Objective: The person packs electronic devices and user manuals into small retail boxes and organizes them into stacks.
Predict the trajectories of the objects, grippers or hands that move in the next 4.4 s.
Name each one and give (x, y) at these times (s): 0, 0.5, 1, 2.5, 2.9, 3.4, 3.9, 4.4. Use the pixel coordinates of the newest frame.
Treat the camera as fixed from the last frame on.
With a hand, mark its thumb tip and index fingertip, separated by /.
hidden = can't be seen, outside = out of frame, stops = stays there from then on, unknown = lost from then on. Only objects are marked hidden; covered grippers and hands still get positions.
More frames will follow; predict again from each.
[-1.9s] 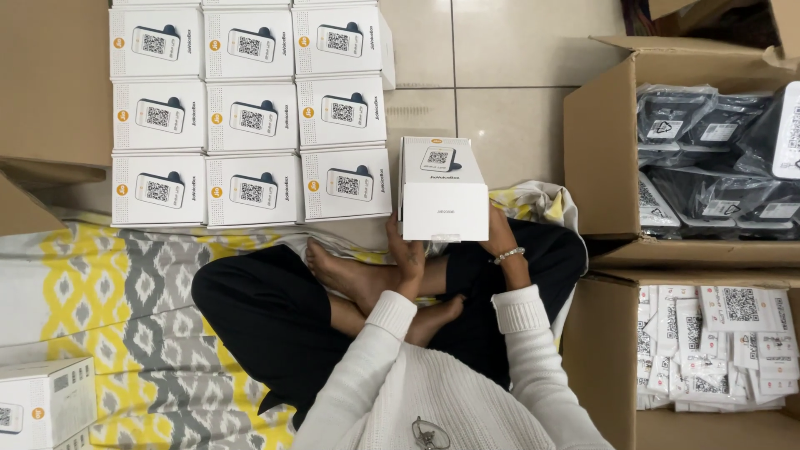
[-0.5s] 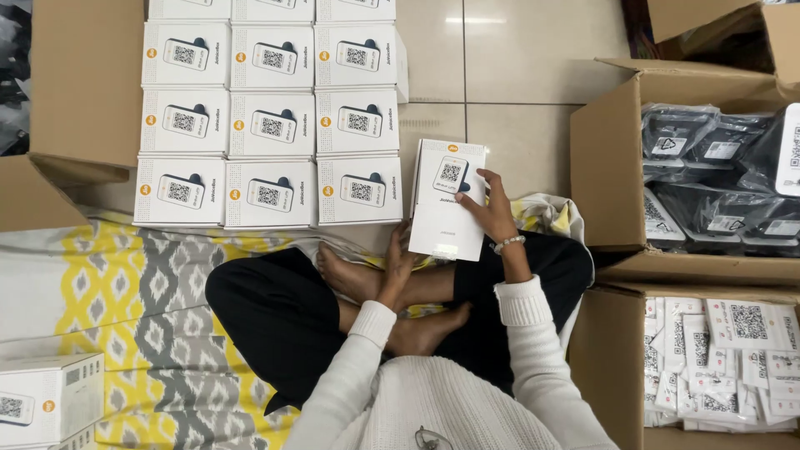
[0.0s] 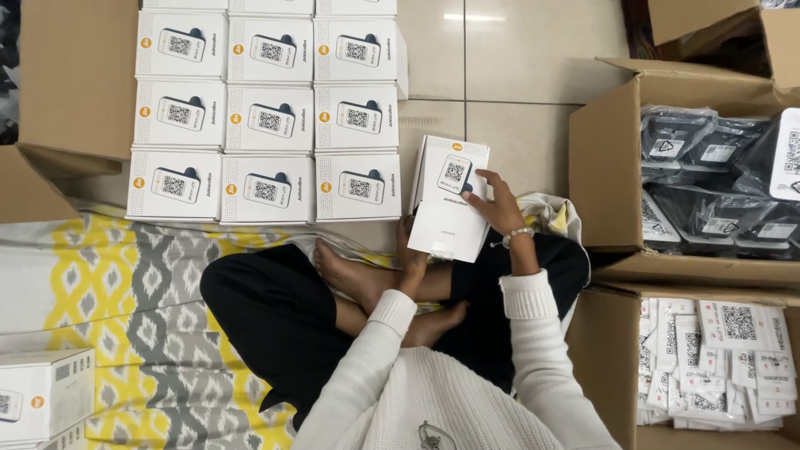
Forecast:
left hand: (426, 230)/(402, 215) (433, 231)/(410, 212) (430, 229)/(416, 210) (427, 254)/(415, 225) (420, 251)/(414, 216) (423, 222)/(413, 204) (432, 182)/(424, 194) (440, 227)/(401, 176)
right hand: (464, 194)/(480, 173) (475, 194)/(482, 168) (477, 191)/(469, 172) (417, 193)/(445, 158) (436, 185)/(453, 159) (484, 200)/(480, 191) (496, 168)/(499, 179) (484, 206)/(498, 174)

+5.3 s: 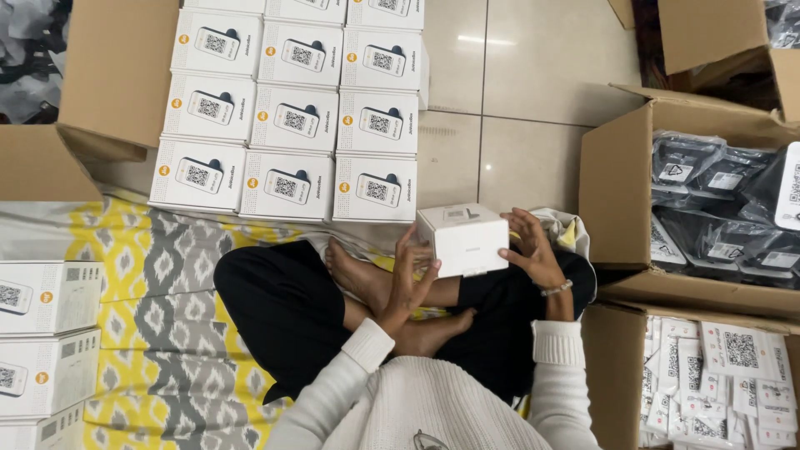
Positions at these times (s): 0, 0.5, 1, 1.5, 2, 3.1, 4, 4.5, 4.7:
white retail box: (464, 239) (463, 275) (413, 253) (254, 187) (190, 182) (185, 170) stops
white retail box: (44, 297) (44, 297) (44, 297) (44, 297) (44, 297) (63, 291) (163, 293) (282, 281) (423, 248)
left hand: (444, 267)/(435, 244) (447, 287)/(451, 284) (419, 310)/(401, 264) (271, 265)/(251, 247) (251, 275)/(236, 262) (89, 303)/outside (147, 330)/(140, 315) (261, 337)/(239, 294) (381, 285)/(363, 221)
right hand: (500, 252)/(511, 211) (501, 277)/(501, 259) (454, 281)/(455, 253) (292, 200)/(300, 186) (218, 198)/(259, 175) (220, 347)/(219, 318) (188, 330)/(210, 282) (326, 293)/(333, 252) (446, 264)/(460, 226)

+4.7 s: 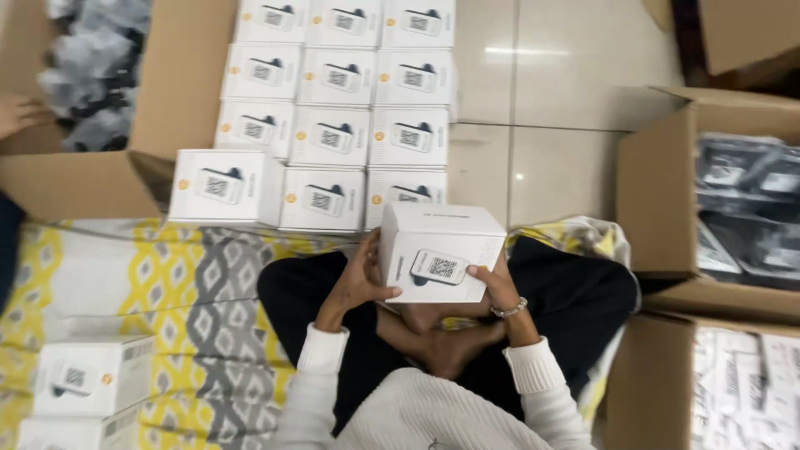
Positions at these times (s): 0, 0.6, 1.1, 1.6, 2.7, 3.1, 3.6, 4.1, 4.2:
white retail box: (441, 254) (512, 206) (499, 195) (499, 192) (496, 182) (512, 191) (499, 205) (475, 198) (477, 202)
left hand: (398, 292)/(379, 228) (491, 248)/(467, 231) (456, 228)/(456, 228) (458, 229)/(460, 230) (466, 248)/(478, 229) (477, 245)/(497, 219) (483, 261)/(478, 234) (482, 265)/(471, 259) (477, 261)/(469, 261)
right hand: (465, 271)/(479, 230) (529, 186)/(534, 169) (494, 228)/(516, 191) (497, 230)/(511, 189) (483, 261)/(494, 219) (503, 253)/(529, 223) (548, 189)/(595, 162) (493, 224)/(493, 193) (493, 217)/(495, 195)

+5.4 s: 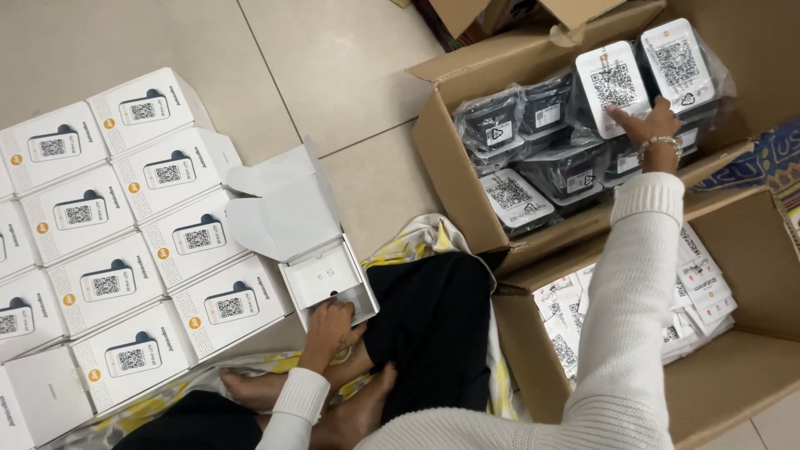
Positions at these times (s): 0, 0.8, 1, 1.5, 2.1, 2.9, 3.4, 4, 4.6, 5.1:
plastic-wrapped QR device: (612, 87) (532, 119) (544, 127) (328, 371) (272, 435) (290, 431) (302, 322) (292, 306) (302, 299) (332, 289)
left hand: (364, 324)/(347, 317) (368, 332)/(353, 323) (371, 333)/(357, 318) (352, 354)/(330, 311) (310, 388)/(295, 360) (320, 410)/(305, 384) (307, 282)/(307, 306) (301, 278)/(284, 266) (302, 287)/(287, 268) (414, 313)/(426, 303)
right hand: (613, 97)/(665, 94) (542, 142)/(575, 104) (537, 152)/(577, 123) (372, 349)/(360, 319) (345, 358)/(345, 332) (351, 392)/(339, 371) (344, 270)/(357, 264) (327, 261)/(338, 251) (330, 263)/(339, 234) (514, 302)/(514, 280)

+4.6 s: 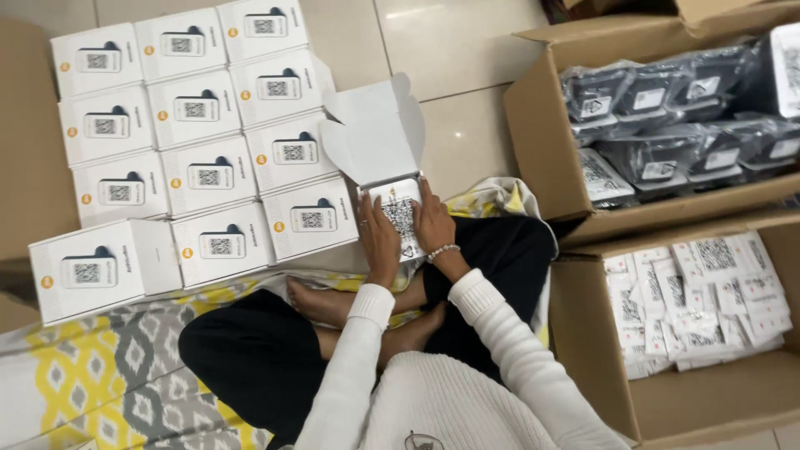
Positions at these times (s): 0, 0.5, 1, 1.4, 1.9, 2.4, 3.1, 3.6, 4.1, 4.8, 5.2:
plastic-wrapped QR device: (399, 219) (431, 213) (431, 213) (431, 213) (431, 213) (431, 213) (431, 213) hidden hidden hidden hidden
QR code manual card: (715, 255) (715, 255) (696, 255) (697, 258) (721, 164) (786, 320) (606, 170) (407, 214) (403, 214) (431, 247) (746, 269)
QR code manual card: hidden hidden hidden hidden hidden (794, 371) (722, 326) (722, 326) (722, 326) (722, 326) hidden
left hand: (384, 218)/(376, 196) (489, 260)/(506, 251) (534, 305)/(536, 300) (537, 304)/(537, 302) (537, 302)/(537, 299) (538, 302)/(537, 305) (508, 261)/(516, 250) (400, 245)/(381, 229) (358, 177)/(339, 166) (414, 248)/(372, 196) (405, 234)/(377, 206)
right hand: (414, 202)/(427, 177) (595, 265)/(601, 244) (683, 297)/(691, 308) (693, 274)/(680, 281) (749, 223)/(742, 225) (726, 308)/(714, 299) (631, 216)/(631, 223) (431, 239)/(445, 233) (434, 155)/(444, 152) (427, 237)/(450, 204) (717, 290)/(725, 270)

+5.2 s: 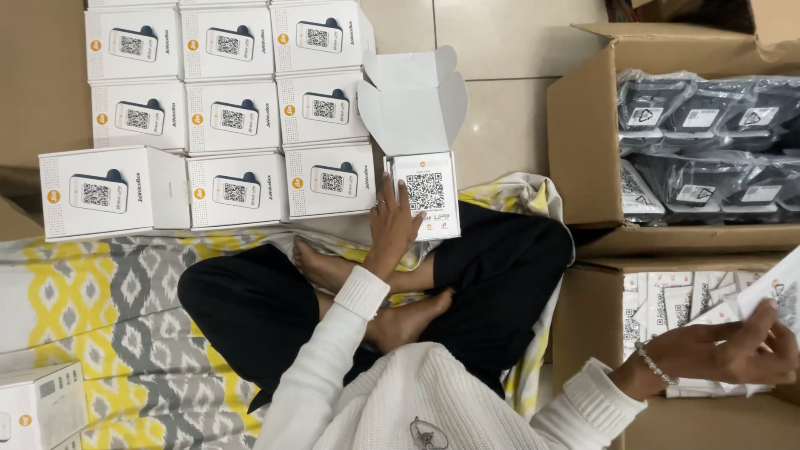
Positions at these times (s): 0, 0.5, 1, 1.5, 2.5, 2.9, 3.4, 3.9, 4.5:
white retail box: (419, 175) (419, 175) (423, 166) (428, 152) (439, 176) (435, 177) (435, 178) (429, 180) (433, 184)
QR code manual card: (778, 297) (724, 350) stops
QR code manual card: (425, 195) (423, 200) (425, 186) (427, 169) (431, 208) hidden hidden hidden hidden
left hand: (424, 215)/(400, 182) (420, 205)/(390, 176) (381, 120)/(382, 120) (404, 123)/(392, 123) (405, 189)/(398, 174) (415, 209)/(409, 190) (419, 218)/(391, 188) (416, 224)/(414, 215) (403, 247)/(389, 254)
right hand: (744, 315)/(758, 296) (528, 199)/(538, 188) (457, 114)/(459, 125) (474, 130)/(475, 133) (463, 191)/(464, 184) (462, 205)/(463, 194) (509, 133)/(488, 123) (426, 187)/(433, 183) (424, 197)/(468, 161)

